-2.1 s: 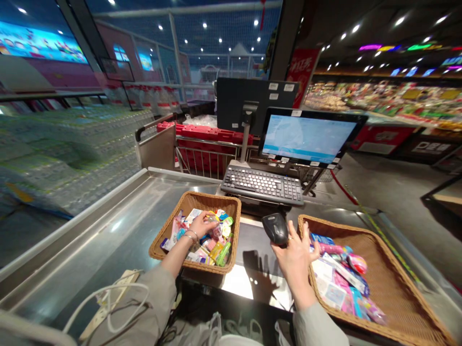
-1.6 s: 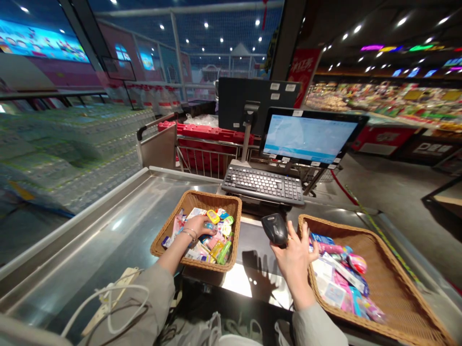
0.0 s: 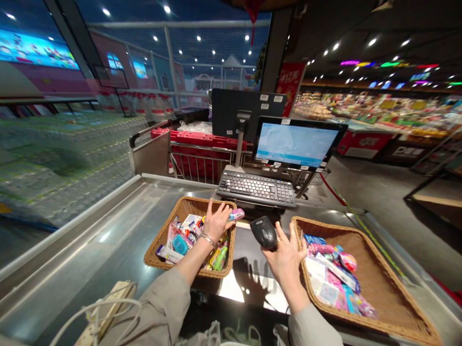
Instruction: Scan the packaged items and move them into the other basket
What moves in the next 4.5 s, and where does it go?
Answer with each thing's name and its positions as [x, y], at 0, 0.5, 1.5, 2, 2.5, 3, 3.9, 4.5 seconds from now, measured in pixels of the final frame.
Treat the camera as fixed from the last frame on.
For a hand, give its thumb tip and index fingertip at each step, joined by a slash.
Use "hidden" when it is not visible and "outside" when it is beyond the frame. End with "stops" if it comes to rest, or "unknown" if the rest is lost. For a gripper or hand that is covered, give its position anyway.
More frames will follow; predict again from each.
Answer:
black barcode scanner: [264, 233] [260, 235] [262, 235] [279, 237] [308, 245] [340, 255] [365, 261] [340, 245]
small pink candy bottle: [235, 214] [240, 214] [244, 213] [260, 215] [287, 222] [310, 235] [319, 238] hidden
left hand: [236, 222]/[234, 210] [239, 221]/[239, 209] [243, 220]/[243, 209] [259, 222]/[259, 210] [285, 230]/[286, 217] [308, 243]/[311, 229] [313, 241]/[316, 233] [302, 237]/[301, 223]
right hand: [268, 244]/[267, 237] [265, 246]/[262, 239] [267, 247]/[265, 238] [282, 249]/[282, 240] [307, 252]/[311, 250] [338, 260]/[345, 254] [361, 265]/[371, 263] [335, 250]/[343, 249]

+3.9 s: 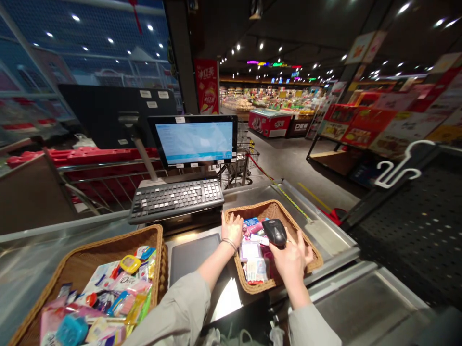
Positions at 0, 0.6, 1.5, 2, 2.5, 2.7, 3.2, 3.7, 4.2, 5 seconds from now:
black barcode scanner: [275, 233] [254, 229] [200, 243] [196, 245] [196, 243] [195, 242] [196, 244] [197, 244] [193, 249] [194, 253]
yellow oval candy case: [130, 263] [130, 263] [130, 263] [133, 267] [132, 264] [131, 263] [129, 260] [150, 242] [171, 231] [180, 228]
left hand: [243, 230]/[245, 221] [228, 236]/[225, 221] [125, 276]/[126, 262] [140, 275]/[132, 266] [121, 269]/[123, 269] [116, 271]/[121, 266] [122, 267]/[128, 257] [136, 255]/[145, 240] [158, 242]/[166, 227] [168, 239]/[176, 226]
right hand: [272, 238]/[280, 231] [249, 238]/[258, 231] [196, 253]/[206, 242] [193, 254]/[201, 242] [193, 251]/[201, 240] [192, 251]/[200, 240] [193, 253]/[201, 240] [195, 254]/[201, 243] [194, 260]/[196, 249] [196, 265]/[196, 252]

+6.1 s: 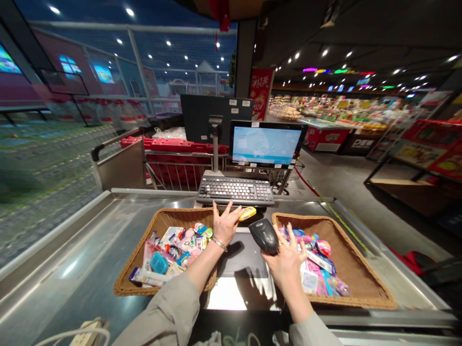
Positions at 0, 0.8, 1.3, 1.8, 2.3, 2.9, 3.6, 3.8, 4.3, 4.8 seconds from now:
black barcode scanner: [264, 236] [302, 236] [325, 241] [335, 244] [330, 241] [293, 227] [252, 230] [251, 230] [255, 229] [251, 228]
yellow oval candy case: [248, 213] [275, 221] [295, 232] [297, 232] [293, 231] [291, 231] stops
left hand: [240, 218]/[247, 210] [271, 225]/[277, 218] [291, 234]/[298, 228] [296, 236]/[301, 230] [298, 236]/[295, 225] [263, 230]/[261, 219] [198, 233]/[202, 223] [197, 231]/[205, 223] [206, 231]/[209, 229] [198, 228]/[201, 227]
right hand: [265, 246]/[266, 235] [299, 242]/[305, 236] [322, 245]/[327, 243] [331, 248]/[336, 246] [326, 245]/[331, 245] [290, 235]/[292, 236] [250, 236]/[254, 233] stops

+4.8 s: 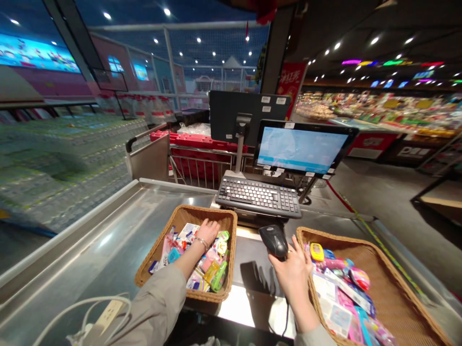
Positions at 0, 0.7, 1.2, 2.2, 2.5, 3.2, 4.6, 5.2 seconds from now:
black barcode scanner: [274, 241] [274, 246] [272, 245] [273, 253] [273, 254] [273, 255] [315, 262] [356, 278]
white and orange chocolate egg: hidden [202, 232] [212, 228] [247, 231] [249, 232] [251, 231] [282, 238] [315, 252]
left hand: [216, 229]/[218, 228] [199, 231]/[202, 223] [210, 231]/[212, 219] [241, 236]/[242, 219] [243, 236]/[245, 219] [245, 235]/[247, 218] [275, 242]/[278, 225] [308, 258]/[312, 239]
right hand: [273, 252]/[276, 245] [272, 255]/[275, 248] [272, 256]/[273, 246] [278, 267]/[275, 251] [279, 269]/[275, 258] [278, 271]/[273, 257] [313, 271]/[316, 262] [353, 284]/[360, 276]

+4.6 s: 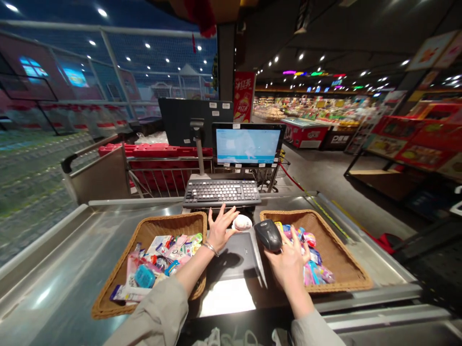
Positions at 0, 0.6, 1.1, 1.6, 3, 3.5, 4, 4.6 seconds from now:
black barcode scanner: [269, 235] [297, 238] [317, 241] [338, 246] [303, 229] [272, 224] [246, 226] [238, 226]
white and orange chocolate egg: [242, 223] [268, 228] [282, 234] [301, 242] hidden [325, 263] stops
left hand: [238, 229]/[238, 213] [266, 234]/[266, 218] [281, 240]/[283, 224] [301, 246]/[306, 230] [281, 232]/[276, 212] [245, 231]/[238, 213] [194, 241]/[190, 228] [186, 287]/[193, 262]
right hand: [267, 243]/[270, 235] [295, 243]/[301, 236] [313, 246]/[317, 241] [333, 250]/[340, 250] [299, 234]/[306, 233] [269, 231]/[273, 231] [243, 233]/[247, 230] [235, 234]/[240, 230]

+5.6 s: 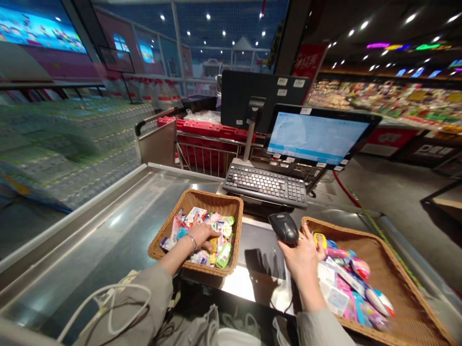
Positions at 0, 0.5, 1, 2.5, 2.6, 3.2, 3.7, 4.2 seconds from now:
black barcode scanner: [284, 229] [285, 231] [288, 233] [285, 234] [285, 233] [279, 236] stops
long yellow candy stick pack: [214, 247] [213, 249] [211, 251] [226, 217] [229, 214] [253, 215] [262, 216] [266, 216]
left hand: [216, 252]/[219, 237] [212, 251]/[216, 242] [203, 254]/[210, 243] [218, 220]/[221, 209] [221, 217]/[223, 207] [245, 217]/[247, 207] [254, 218]/[256, 209] [257, 217]/[260, 209]
right hand: [280, 235]/[285, 231] [282, 237]/[286, 233] [284, 240]/[287, 237] [283, 242]/[286, 236] [283, 242]/[285, 236] [280, 247]/[281, 236] stops

